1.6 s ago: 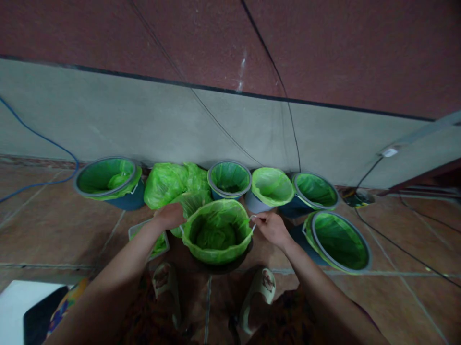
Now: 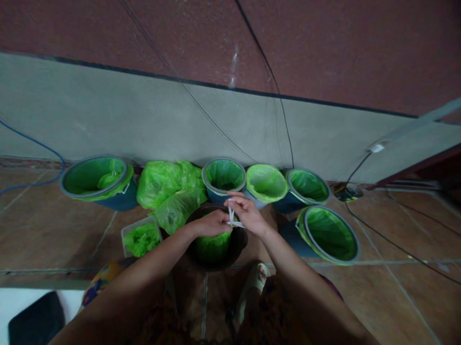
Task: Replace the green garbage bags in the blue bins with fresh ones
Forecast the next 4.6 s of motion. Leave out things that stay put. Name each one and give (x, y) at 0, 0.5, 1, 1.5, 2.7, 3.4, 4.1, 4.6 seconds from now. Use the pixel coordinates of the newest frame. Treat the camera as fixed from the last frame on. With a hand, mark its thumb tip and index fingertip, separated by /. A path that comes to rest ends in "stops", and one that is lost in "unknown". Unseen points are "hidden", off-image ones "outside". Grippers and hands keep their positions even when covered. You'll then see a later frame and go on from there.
left hand: (232, 231)/(228, 235) (227, 212)/(224, 220) (224, 217)/(228, 219) (218, 212)/(223, 215) (222, 219)/(226, 223) (223, 215)/(224, 217) stops
right hand: (229, 202)/(224, 206) (224, 220)/(227, 222) (225, 219)/(223, 218) (232, 213)/(230, 219) (222, 212)/(226, 221) (226, 217)/(231, 223) (227, 215)/(225, 216) (225, 218)/(224, 223)

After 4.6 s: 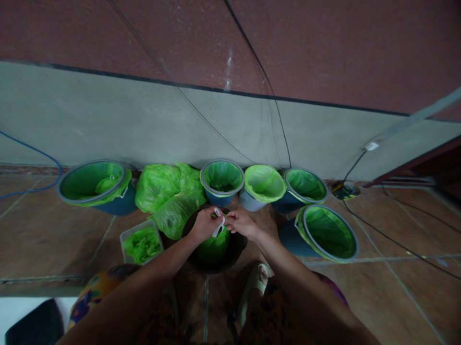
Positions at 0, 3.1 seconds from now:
green garbage bag with white drawstring: (213, 246) (117, 184)
bundle of spare green bags: (142, 245) (196, 202)
left hand: (222, 219)/(223, 219) (193, 188)/(192, 198)
right hand: (224, 220)/(223, 225) (194, 212)/(197, 216)

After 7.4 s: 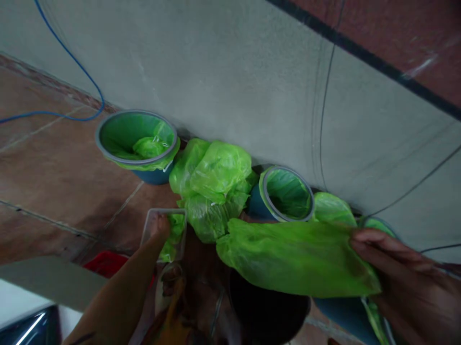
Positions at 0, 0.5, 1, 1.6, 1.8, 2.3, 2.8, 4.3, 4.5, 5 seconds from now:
fresh green garbage bag: (295, 257) (342, 274) outside (386, 326) (356, 302) (378, 315) (373, 334) (365, 246) (378, 243) (436, 306)
right hand: (357, 249)/(355, 244) (373, 273)/(370, 266) (337, 280)/(329, 267) outside outside/(333, 319) (382, 300)/(373, 277) (460, 336)/(434, 302) outside outside outside

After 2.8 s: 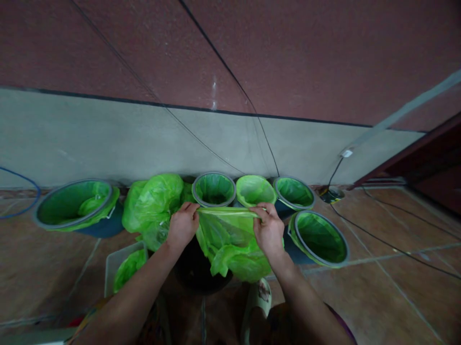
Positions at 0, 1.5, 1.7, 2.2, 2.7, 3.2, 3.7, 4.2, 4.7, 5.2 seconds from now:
fresh green garbage bag: (232, 241) (209, 200) (212, 196) (230, 210) (219, 214) (230, 239) (228, 247) (235, 241) (232, 241) (229, 241)
left hand: (194, 212)/(200, 206) (149, 203)/(151, 196) (153, 200)/(157, 193) (165, 197)/(167, 190) (155, 201)/(163, 207) (194, 230)/(194, 240) (207, 248)/(205, 248) (221, 241)/(222, 243) (219, 238)/(221, 238) (214, 239)/(215, 240)
right hand: (260, 218)/(250, 210) (270, 220)/(269, 208) (283, 215)/(278, 206) (305, 210)/(300, 207) (240, 279)/(229, 281) (225, 289)/(216, 293) (209, 307)/(203, 314) (213, 250)/(216, 252) (213, 255)/(219, 242) (223, 238)/(221, 236)

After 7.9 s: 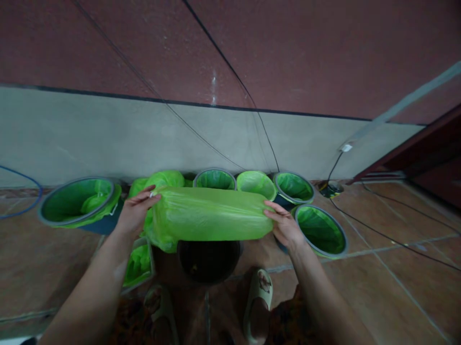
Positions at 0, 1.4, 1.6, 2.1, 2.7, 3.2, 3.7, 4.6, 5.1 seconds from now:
fresh green garbage bag: (212, 215) (225, 226) (219, 222) (210, 220) (210, 219) (214, 213) (217, 219) (211, 214) (213, 210)
left hand: (162, 196)/(158, 194) (173, 210)/(171, 198) (169, 207)/(165, 195) (164, 207)/(159, 195) (161, 203)/(157, 194) (160, 203)/(163, 194) (166, 218)/(170, 215) (161, 207)/(163, 199) (165, 211)/(167, 205)
right hand: (265, 212)/(265, 202) (275, 205)/(276, 206) (272, 206)/(266, 207) (260, 225)/(260, 222) (269, 211)/(272, 198) (274, 210)/(270, 204) (267, 224)/(263, 216) (269, 213)/(270, 211) (273, 212)/(271, 210)

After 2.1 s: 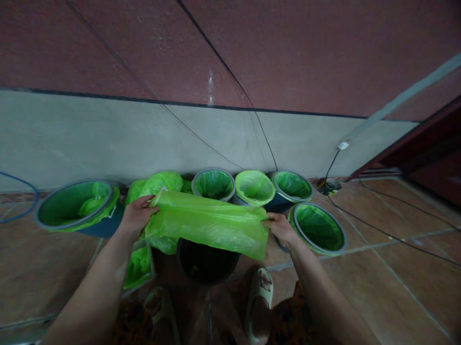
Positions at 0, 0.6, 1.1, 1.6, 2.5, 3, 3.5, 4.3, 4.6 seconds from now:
fresh green garbage bag: (209, 220) (209, 219) (213, 213) (217, 220) (211, 214) (212, 211) (210, 208) (218, 254) (214, 252)
left hand: (163, 208)/(158, 197) (159, 204)/(156, 196) (159, 204)/(162, 196) (165, 219)/(169, 216) (160, 209)/(162, 201) (164, 213)/(166, 207) unknown
right hand: (260, 224)/(259, 221) (268, 211)/(271, 197) (272, 210)/(269, 204) (266, 223)/(263, 216) (268, 213)/(269, 211) (271, 211)/(270, 209) (260, 216)/(259, 211) (220, 254)/(219, 241) (225, 254)/(223, 241)

